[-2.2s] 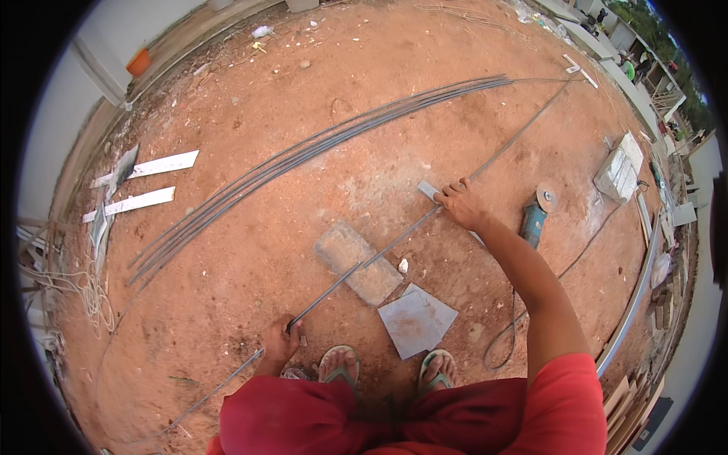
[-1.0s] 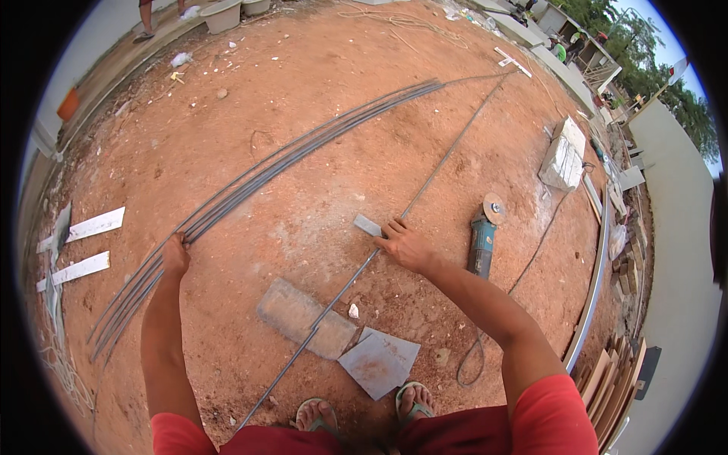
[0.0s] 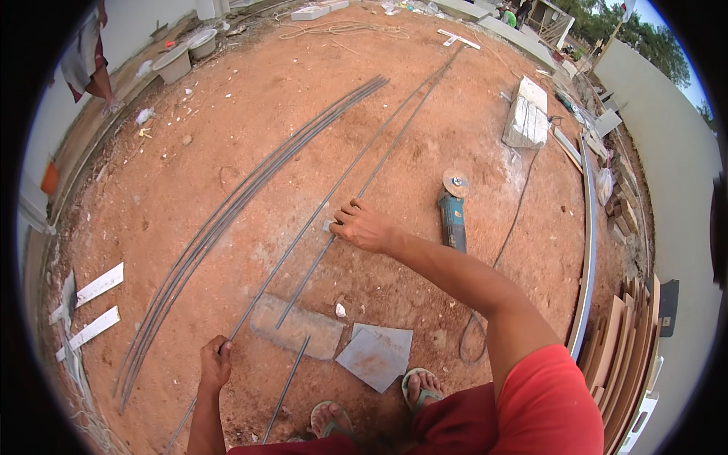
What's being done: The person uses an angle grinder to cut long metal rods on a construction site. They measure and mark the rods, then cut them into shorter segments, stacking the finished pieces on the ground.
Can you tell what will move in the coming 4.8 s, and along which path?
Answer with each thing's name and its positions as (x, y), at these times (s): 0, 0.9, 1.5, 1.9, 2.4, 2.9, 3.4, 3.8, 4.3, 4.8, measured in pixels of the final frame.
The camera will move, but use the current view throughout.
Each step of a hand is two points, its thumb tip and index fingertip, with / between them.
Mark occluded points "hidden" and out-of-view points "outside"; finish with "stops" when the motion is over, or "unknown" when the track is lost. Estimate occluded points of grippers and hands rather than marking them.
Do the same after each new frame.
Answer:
long steel rod: (284, 256) (280, 262) (264, 285) (252, 298) (248, 305) (247, 309) (251, 310) (253, 300) (252, 302) (265, 282)
medium-length steel rod: (372, 176) (366, 188) (345, 197) (329, 195) stops
left hand: (228, 344)/(227, 351) (221, 363)/(221, 354) (225, 356)/(225, 351) (227, 356)/(226, 351) (179, 371)/(186, 364) (347, 377)/(336, 361) (362, 343)/(350, 335) (364, 331)/(354, 312) (163, 198)/(105, 204) (333, 337)/(330, 320)
right hand: (339, 235)/(337, 228) (333, 247)/(327, 243) (317, 243)/(311, 240) (302, 236)/(299, 234) (286, 253)/(291, 240) (292, 250)/(294, 239) (294, 256)/(293, 246) (297, 250)/(290, 242) stops

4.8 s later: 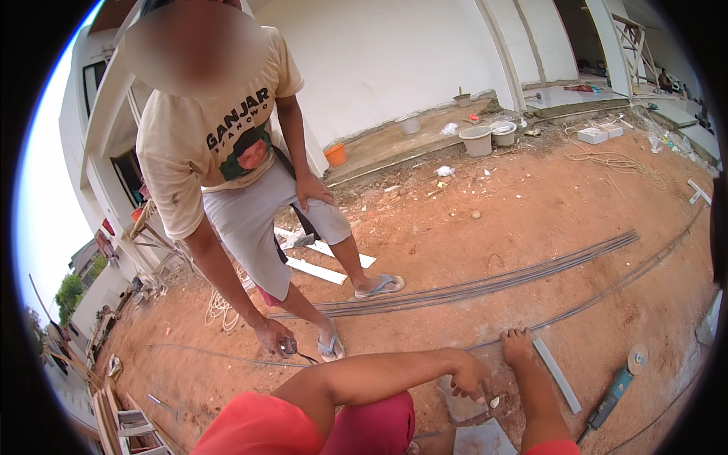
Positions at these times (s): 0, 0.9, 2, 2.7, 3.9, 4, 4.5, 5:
long steel rod: (469, 348) (444, 361) (464, 392) stops
medium-length steel rod: (549, 323) (549, 325) (601, 335) stops
left hand: (478, 405)/(485, 397) (466, 420)/(470, 417) (314, 356)/(323, 367) (665, 327)/(655, 345) unknown

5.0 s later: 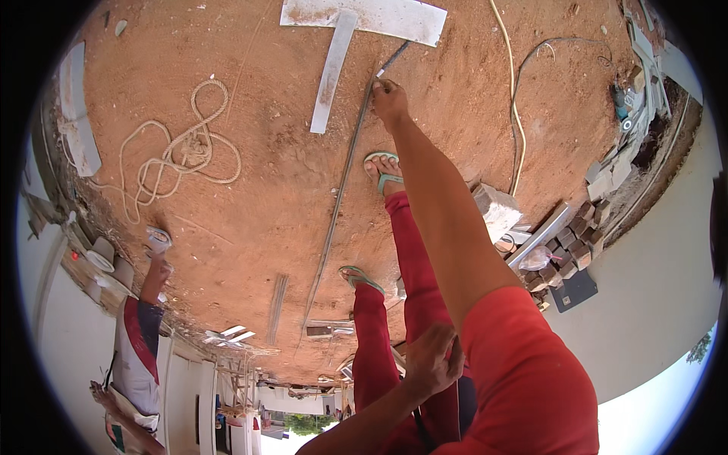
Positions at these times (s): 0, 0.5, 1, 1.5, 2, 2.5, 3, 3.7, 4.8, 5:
medium-length steel rod: (340, 196) (340, 196) (340, 196) (337, 196) (337, 198) (337, 198) (346, 204) (304, 309) stops
left hand: (458, 339)/(458, 332) (462, 336)/(462, 328) (458, 340)/(459, 334) (455, 342)/(459, 330) (455, 339)/(459, 331) (462, 333)/(463, 326) (474, 331)/(470, 321) (422, 344)/(432, 331) (393, 405)/(390, 400) (397, 401)/(396, 396)
right hand: (374, 85)/(371, 87) (371, 79)/(367, 85) (370, 78)/(368, 84) (368, 81)/(378, 78) (366, 80)/(376, 87) (367, 82)/(374, 88) (371, 81)/(383, 85) (526, 245)/(535, 240) (330, 364)/(328, 360) (312, 373)/(312, 372)

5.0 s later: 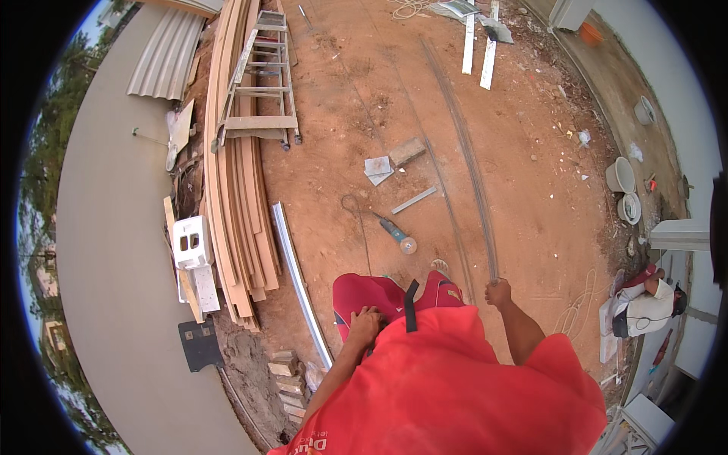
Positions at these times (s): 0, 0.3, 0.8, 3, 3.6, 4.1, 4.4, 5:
white chalk lump: hidden (400, 164) (400, 164) (414, 124) (424, 136) stops
left hand: (383, 324)/(381, 319) (335, 282)/(336, 279) (274, 238)/(277, 238) (410, 130)/(408, 133) (406, 124)/(408, 123) stops
right hand: (486, 284)/(487, 286) (429, 235)/(430, 237) (307, 204)/(314, 195) (413, 131)/(417, 130) (424, 143)/(428, 142) stops

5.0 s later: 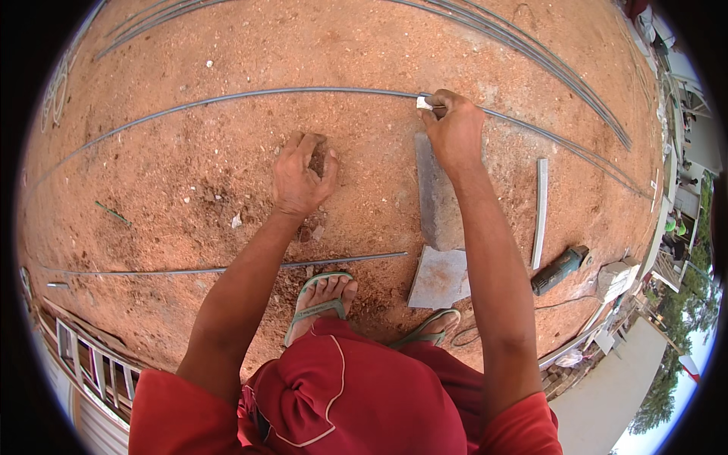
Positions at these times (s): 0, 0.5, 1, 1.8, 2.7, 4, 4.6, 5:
teal angle grinder: (559, 270) (559, 270) (559, 270) (559, 270) (559, 270) (566, 281) (595, 310) (569, 339)
long steel rod: (392, 92) (392, 92) (392, 92) (402, 87) (425, 97) (444, 121) (457, 141) (457, 141)
medium-length steel rod: (535, 130) (535, 130) (535, 130) (527, 119) (535, 136) (558, 146) stops
white chalk lump: (423, 102) (422, 100) (421, 106) hidden (534, 175) stops
left hand: (327, 150)/(322, 140) (328, 151)/(322, 141) (328, 151)/(322, 140) (268, 91)/(270, 84) (294, 100)/(290, 100) (348, 144)/(343, 140) (548, 363)/(545, 329) (501, 374)/(528, 336)
right hand: (428, 109)/(428, 100) (427, 106)/(427, 99) (423, 111)/(429, 106) (520, 138)/(521, 125) (542, 169)/(546, 163) (552, 286)/(547, 283) (576, 354)/(563, 300) (561, 344)/(565, 329)

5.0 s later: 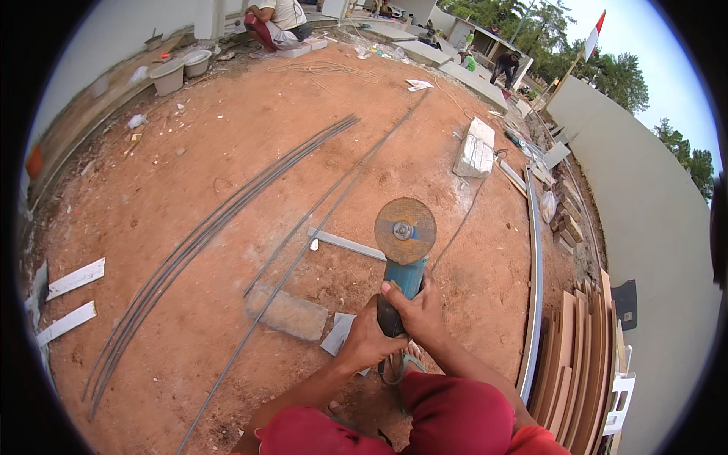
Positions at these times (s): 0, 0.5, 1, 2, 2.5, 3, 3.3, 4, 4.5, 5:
teal angle grinder: (403, 271) (447, 278) (396, 284) (390, 247) (336, 260) stops
long steel rod: (284, 279) (284, 279) (284, 279) (284, 279) (285, 295) stops
left hand: (413, 337)/(399, 302) (439, 357)/(441, 323) (403, 350)/(398, 330) (385, 318)/(372, 306) (258, 330)/(256, 337) stops
right hand: (390, 285)/(399, 271) (434, 293)/(446, 276) (427, 283)/(391, 281) (377, 266)/(381, 261) (337, 278)/(338, 271) stops

